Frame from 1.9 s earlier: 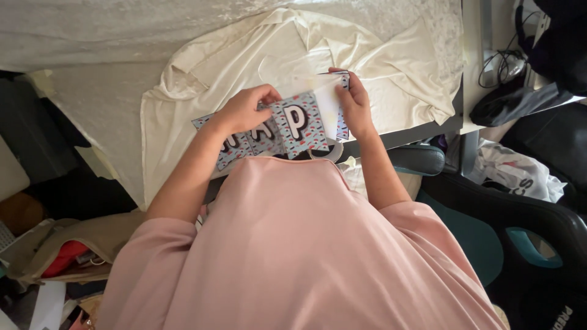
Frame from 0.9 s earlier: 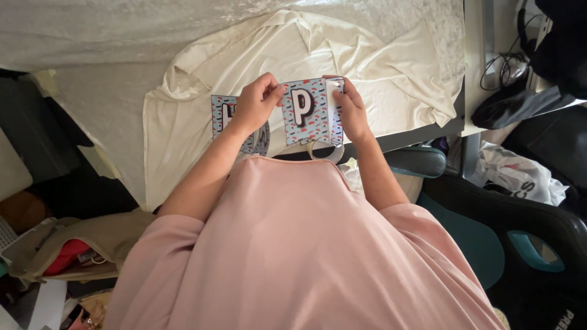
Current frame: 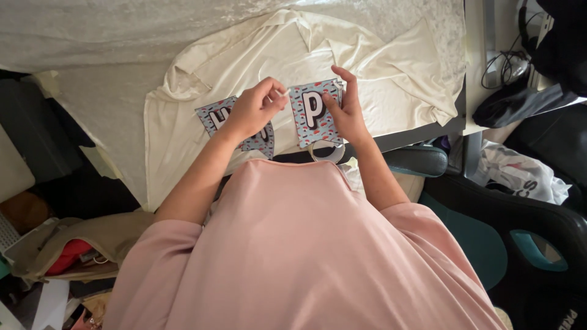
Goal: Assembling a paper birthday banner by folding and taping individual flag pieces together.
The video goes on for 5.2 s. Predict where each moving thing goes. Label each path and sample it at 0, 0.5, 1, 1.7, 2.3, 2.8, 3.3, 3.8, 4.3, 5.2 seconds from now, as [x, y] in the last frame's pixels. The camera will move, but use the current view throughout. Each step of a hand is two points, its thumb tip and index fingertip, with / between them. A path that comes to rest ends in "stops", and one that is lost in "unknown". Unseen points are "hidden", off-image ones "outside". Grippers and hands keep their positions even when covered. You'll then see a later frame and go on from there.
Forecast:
paper birthday banner with letter flags on a ribbon: [305, 115] [302, 120] [309, 108] [300, 108] [308, 100] [303, 123] [305, 126] [306, 119] [305, 117] [303, 115]
left hand: [287, 99]/[282, 96] [290, 103]/[287, 93] [313, 134]/[311, 128] [291, 121]/[285, 106] [319, 117]/[315, 108] [318, 112]/[308, 108] [322, 106]/[311, 102] [313, 90]/[310, 89] [301, 103]/[286, 92] [291, 98]/[283, 97]
right hand: [324, 95]/[334, 68] [323, 100]/[327, 89] [327, 98]/[326, 83] [339, 95]/[342, 78] [337, 103]/[336, 84] [331, 107]/[328, 89] [333, 108]/[327, 89] [328, 109]/[330, 89] [332, 104]/[332, 84] [329, 102]/[333, 84]

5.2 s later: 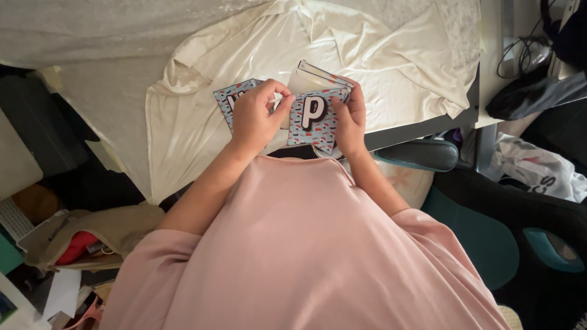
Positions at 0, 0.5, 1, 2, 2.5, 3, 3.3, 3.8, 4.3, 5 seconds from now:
paper birthday banner with letter flags on a ribbon: [305, 114] [297, 111] [296, 113] [303, 123] [312, 106] [315, 107] [311, 111] [307, 115] [312, 103] [318, 93]
left hand: [293, 97]/[285, 97] [290, 82]/[279, 84] [285, 84]/[276, 88] [292, 110]/[293, 87] [309, 77]/[299, 78] [314, 90]/[294, 71] [312, 101]/[296, 89] [305, 98]/[294, 85] [320, 93]/[306, 66] [333, 123]/[326, 71]
right hand: [333, 100]/[337, 81] [325, 105]/[330, 87] [328, 105]/[326, 84] [328, 95]/[322, 77] [348, 81]/[348, 67] [353, 83]/[356, 66] [347, 92]/[352, 84] [344, 91]/[350, 96] [341, 95]/[342, 98] [338, 102]/[338, 91]

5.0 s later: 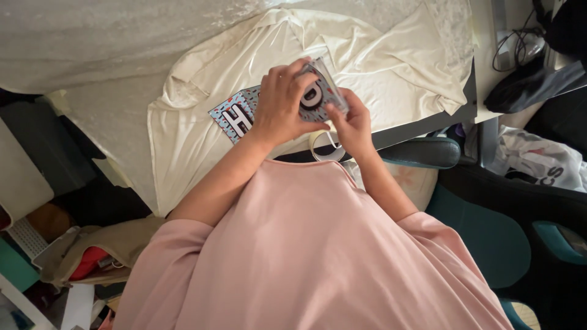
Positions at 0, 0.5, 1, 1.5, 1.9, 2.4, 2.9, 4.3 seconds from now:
paper birthday banner with letter flags on a ribbon: [310, 97] [310, 107] [305, 119] [300, 113] [298, 120] [298, 126] [296, 126] [302, 122]
left hand: [326, 125]/[315, 76] [303, 99]/[292, 72] [298, 107]/[295, 98] [313, 143]/[313, 97] [291, 150]/[296, 64] [285, 150]/[300, 77] [289, 126]/[303, 79] [288, 104]/[279, 105]
right hand: [330, 105]/[330, 93] [342, 100]/[340, 100] [323, 102]/[341, 74] [308, 110]/[323, 84] [308, 116]/[325, 81] [325, 115]/[325, 101] [326, 103]/[326, 92] [337, 90]/[336, 72]

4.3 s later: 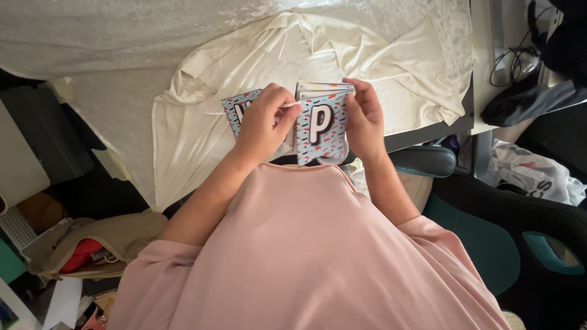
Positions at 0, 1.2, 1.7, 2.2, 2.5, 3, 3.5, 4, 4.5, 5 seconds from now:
paper birthday banner with letter flags on a ribbon: [312, 125] [298, 129] [297, 127] [297, 128] [305, 123] [325, 111] [303, 113] [291, 112] [283, 110] [305, 134]
left hand: [301, 106]/[292, 107] [279, 101]/[280, 104] [271, 92]/[272, 95] [275, 93]/[276, 94] [276, 87]/[276, 90] [266, 90]/[277, 74] [268, 105]/[261, 93] [222, 117]/[218, 117] [219, 117]/[210, 120] [207, 193]/[193, 189]
right hand: [347, 96]/[347, 78] [327, 111]/[332, 92] [323, 111]/[331, 90] [324, 109]/[329, 99] [335, 105]/[345, 91] [362, 90]/[373, 76] [364, 92]/[373, 78] [358, 86]/[366, 72] [351, 86]/[359, 69] [328, 93]/[329, 80]

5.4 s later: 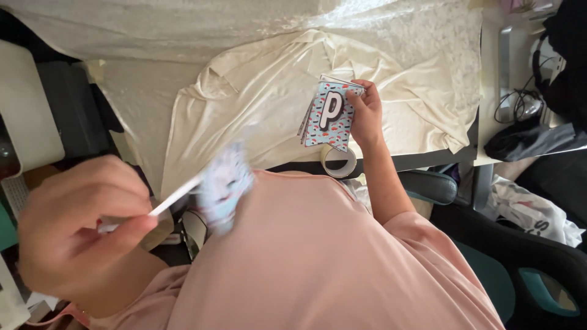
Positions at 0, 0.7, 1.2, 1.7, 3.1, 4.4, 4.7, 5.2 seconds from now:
paper birthday banner with letter flags on a ribbon: [323, 117] [264, 129] [314, 123] [277, 114] [285, 119] [297, 121] [295, 122] [295, 106]
left hand: [158, 214]/[143, 209] [51, 152]/[80, 161] [128, 251]/[140, 249] [154, 106]/[154, 102] [291, 94]/[293, 98] [299, 96]/[288, 100] [297, 94]/[288, 102] [290, 87]/[293, 96]
right hand: [349, 92]/[353, 81] [335, 100]/[338, 89] [341, 98]/[343, 87] [331, 88]/[335, 78] [332, 92]/[335, 83] [323, 95]/[324, 85] [301, 105]/[305, 89] [295, 113]/[294, 84]

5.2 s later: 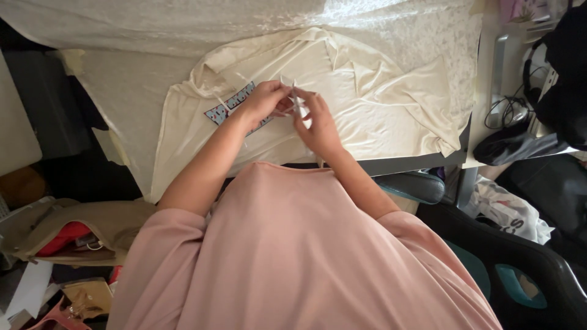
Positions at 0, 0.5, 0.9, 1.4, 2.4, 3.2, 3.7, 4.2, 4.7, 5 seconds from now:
paper birthday banner with letter flags on a ribbon: [293, 108] [304, 109] [303, 121] [299, 128] [295, 128] [288, 124] stops
left hand: [288, 88]/[291, 96] [298, 116]/[295, 115] [305, 100]/[307, 91] [310, 96]/[305, 91] [306, 100]/[299, 98] [299, 104]/[291, 100] stops
right hand: [295, 116]/[295, 87] [325, 97]/[321, 87] [318, 104]/[315, 91] [315, 107]/[309, 96] [311, 110]/[306, 95] [311, 111]/[310, 107] [318, 103]/[318, 105] [311, 107]/[312, 102] [314, 106]/[312, 102] [316, 108]/[312, 107]

